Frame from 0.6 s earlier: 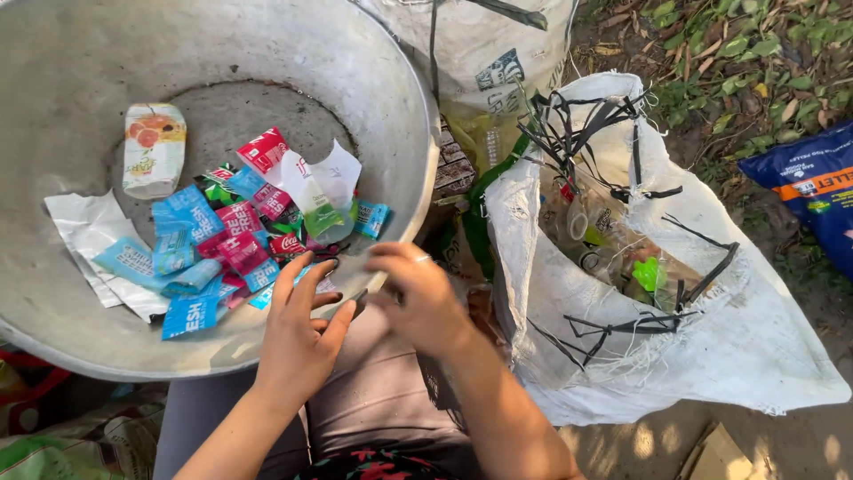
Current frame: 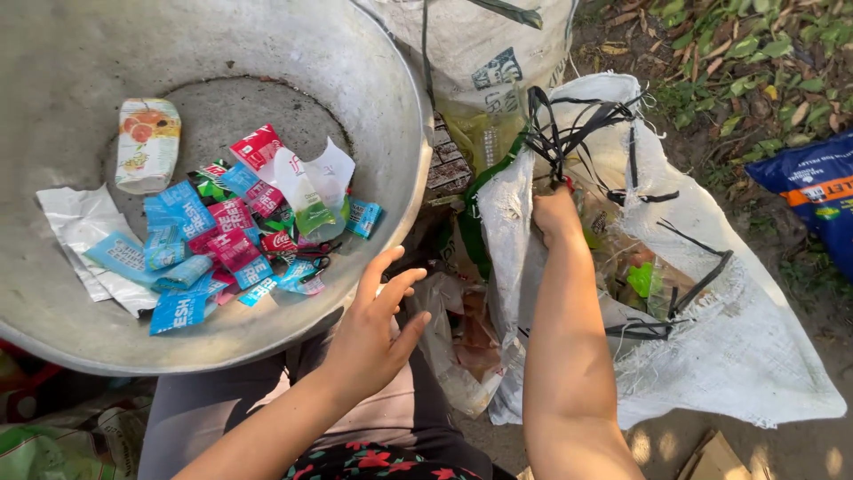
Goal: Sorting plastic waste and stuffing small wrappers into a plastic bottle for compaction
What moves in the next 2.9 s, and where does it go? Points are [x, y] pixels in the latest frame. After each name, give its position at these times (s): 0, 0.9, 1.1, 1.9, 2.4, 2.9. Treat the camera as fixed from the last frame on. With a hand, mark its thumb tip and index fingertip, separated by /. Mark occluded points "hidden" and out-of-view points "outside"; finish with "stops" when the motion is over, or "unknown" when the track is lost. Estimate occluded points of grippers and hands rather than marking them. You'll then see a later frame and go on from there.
clear plastic bottle with blue label: hidden [656, 168] [401, 240] [190, 237] [200, 231] [192, 229]
small dark cutter: [317, 249] [317, 249] hidden hidden hidden [316, 218]
left hand: [424, 317]/[423, 274] [435, 310]/[441, 271] [309, 241]/[340, 241] [189, 261]/[168, 254] [204, 267]/[175, 249] [198, 274]/[174, 247]
right hand: [532, 194]/[545, 190] [629, 237]/[657, 225] [434, 219]/[430, 221] [344, 252]/[344, 250] [340, 264]/[342, 251] [339, 226]/[344, 208]

